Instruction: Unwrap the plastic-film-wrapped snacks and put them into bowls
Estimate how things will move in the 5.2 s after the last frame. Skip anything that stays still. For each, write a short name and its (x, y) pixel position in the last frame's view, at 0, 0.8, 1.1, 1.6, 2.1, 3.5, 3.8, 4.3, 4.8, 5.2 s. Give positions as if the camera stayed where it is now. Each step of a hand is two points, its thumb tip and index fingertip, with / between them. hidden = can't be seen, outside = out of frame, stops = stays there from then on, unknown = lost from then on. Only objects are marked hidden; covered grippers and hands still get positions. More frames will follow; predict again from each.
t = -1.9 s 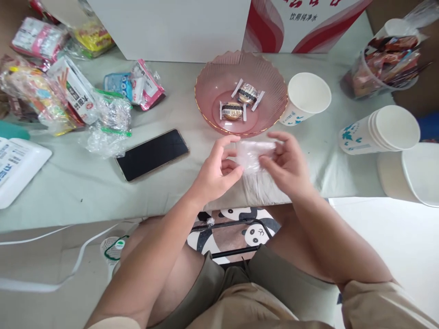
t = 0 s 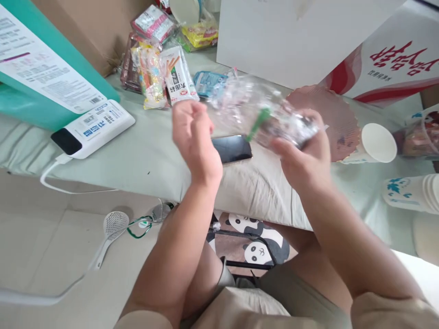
clear plastic film sheet: (250, 108) (309, 181) (292, 174) (299, 175) (295, 170) (317, 189) (310, 180) (303, 182) (299, 191) (312, 176)
bunch of green-edged snack packets: hidden (311, 178) (293, 172) (298, 173) (295, 168) (312, 193) (312, 185) (308, 183) (307, 186) (316, 184)
white utility knife: (335, 187) (335, 187) (335, 187) (317, 193) (302, 192) hidden (340, 184) stops
left hand: (202, 102)/(212, 119) (316, 182)/(318, 179) (297, 184)/(299, 170) (303, 184)/(299, 169) (293, 175)/(290, 169) (308, 210)/(317, 172) (316, 182)/(304, 165) (301, 171)/(293, 162) (309, 173)/(301, 167) (323, 190)/(299, 188)

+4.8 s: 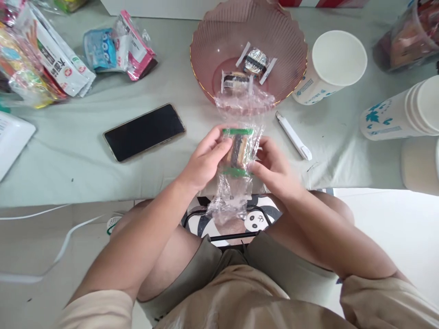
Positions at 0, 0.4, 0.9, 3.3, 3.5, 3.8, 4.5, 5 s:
clear plastic film sheet: (237, 160) (247, 137) (243, 144) (160, 148) (164, 151) (197, 149) (234, 142) (218, 178)
bunch of green-edged snack packets: (237, 152) (244, 146) (243, 152) hidden (254, 79) stops
left hand: (234, 136)/(235, 130) (252, 152)/(233, 156) (229, 142)/(226, 153) (66, 66)/(64, 79) (123, 85)/(118, 100) (151, 84)/(165, 110) (143, 71)/(160, 113) (172, 111)/(175, 114)
right hand: (245, 163)/(250, 146) (238, 165)/(255, 141) (237, 154)/(250, 140) unknown

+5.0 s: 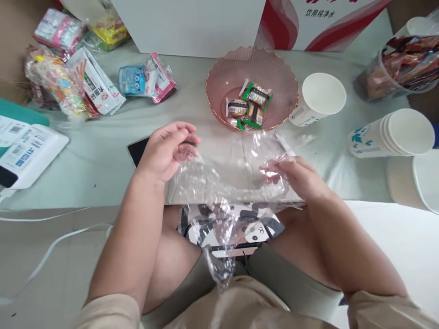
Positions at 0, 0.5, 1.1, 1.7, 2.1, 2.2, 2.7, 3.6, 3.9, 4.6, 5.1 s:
clear plastic film sheet: (226, 187) (240, 193) (238, 186) (241, 183) (240, 185) (240, 185) (239, 183) (238, 180) (238, 183) (234, 190) (227, 183)
left hand: (193, 132)/(194, 134) (228, 179)/(221, 174) (221, 171)/(207, 169) (218, 170)/(202, 166) (216, 179)/(215, 176) (216, 178)/(214, 179) (213, 174)/(204, 175) (211, 167)/(194, 158) (212, 165)/(197, 157) (227, 180)/(221, 169) (219, 170)/(209, 172)
right hand: (275, 160)/(267, 171) (278, 162)/(273, 162) (277, 165)/(271, 164) (276, 164)/(268, 165) (275, 164)/(268, 166) (275, 165)/(267, 166) (275, 164)/(266, 165) (276, 162)/(269, 161) (281, 165)/(272, 153) (229, 177)/(226, 166) (236, 159)/(243, 166)

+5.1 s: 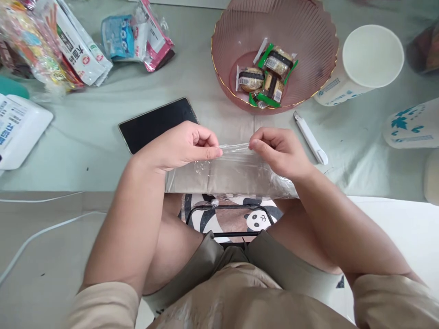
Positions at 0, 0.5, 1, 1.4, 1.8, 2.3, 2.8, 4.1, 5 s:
clear plastic film sheet: (233, 172) (230, 174) (233, 173) (237, 177) (240, 172) (240, 170) (240, 165) (240, 160) (244, 175)
left hand: (224, 156)/(212, 159) (219, 158)/(210, 157) (228, 149)/(227, 146) (241, 154)/(229, 160) (237, 157)/(224, 152) (234, 147)/(225, 153) (234, 133)/(221, 143) (220, 126)/(208, 131) (253, 145)/(253, 149)
right hand: (246, 143)/(253, 153) (240, 157)/(247, 157) (243, 151)/(251, 142) (250, 158)/(252, 146) (251, 155)/(253, 157) (249, 141)/(256, 152) (255, 132)/(263, 155) (265, 132)/(276, 154) (250, 147)/(249, 149)

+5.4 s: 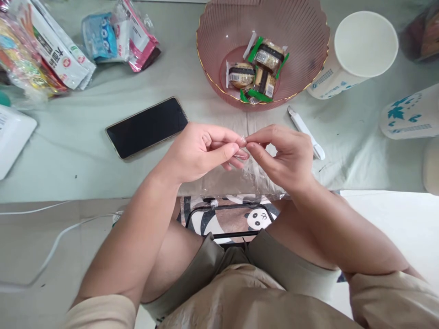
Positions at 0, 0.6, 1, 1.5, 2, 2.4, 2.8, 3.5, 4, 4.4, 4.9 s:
clear plastic film sheet: (239, 177) (240, 182) (242, 183) (240, 183) (238, 183) (238, 180) (240, 175) (245, 176) (238, 173) (229, 171) (216, 169)
left hand: (242, 148)/(246, 150) (239, 161)/(237, 140) (238, 172)/(235, 149) (233, 170)/(234, 152) (230, 169)/(231, 150) (231, 158)/(230, 150) (237, 153)/(235, 151) (235, 151)/(228, 149) (230, 158)/(223, 157) (224, 159)/(211, 155) (205, 150)/(191, 145)
right hand: (243, 142)/(242, 153) (233, 164)/(246, 154) (233, 170)/(251, 155) (236, 172)/(233, 166) (239, 171)/(240, 165) (232, 159)/(238, 154) (236, 159)/(239, 153) (251, 141)/(255, 145) (250, 130)/(251, 130) (240, 145)/(244, 135) (221, 157)/(220, 144)

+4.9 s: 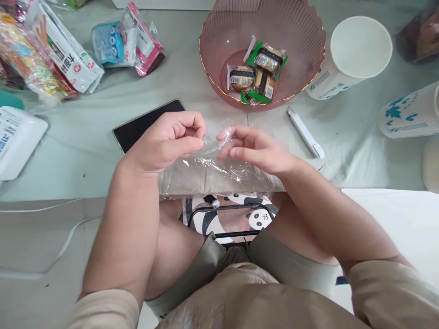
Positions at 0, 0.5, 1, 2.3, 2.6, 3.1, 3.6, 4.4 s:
clear plastic film sheet: (218, 166) (220, 176) (222, 167) (224, 169) (223, 170) (221, 168) (219, 165) (218, 169)
left hand: (208, 148)/(195, 144) (223, 153)/(212, 162) (236, 123)/(216, 141) (232, 135)/(204, 141) (230, 136)/(202, 141) (218, 123)/(194, 132) (207, 118)/(185, 126) (212, 132)/(206, 128)
right hand: (222, 155)/(221, 143) (236, 165)/(240, 166) (238, 161)/(249, 159) (232, 151)/(241, 154) (240, 152)/(252, 148) (240, 142)/(247, 146) (248, 148)/(279, 147) (255, 141)/(262, 141)

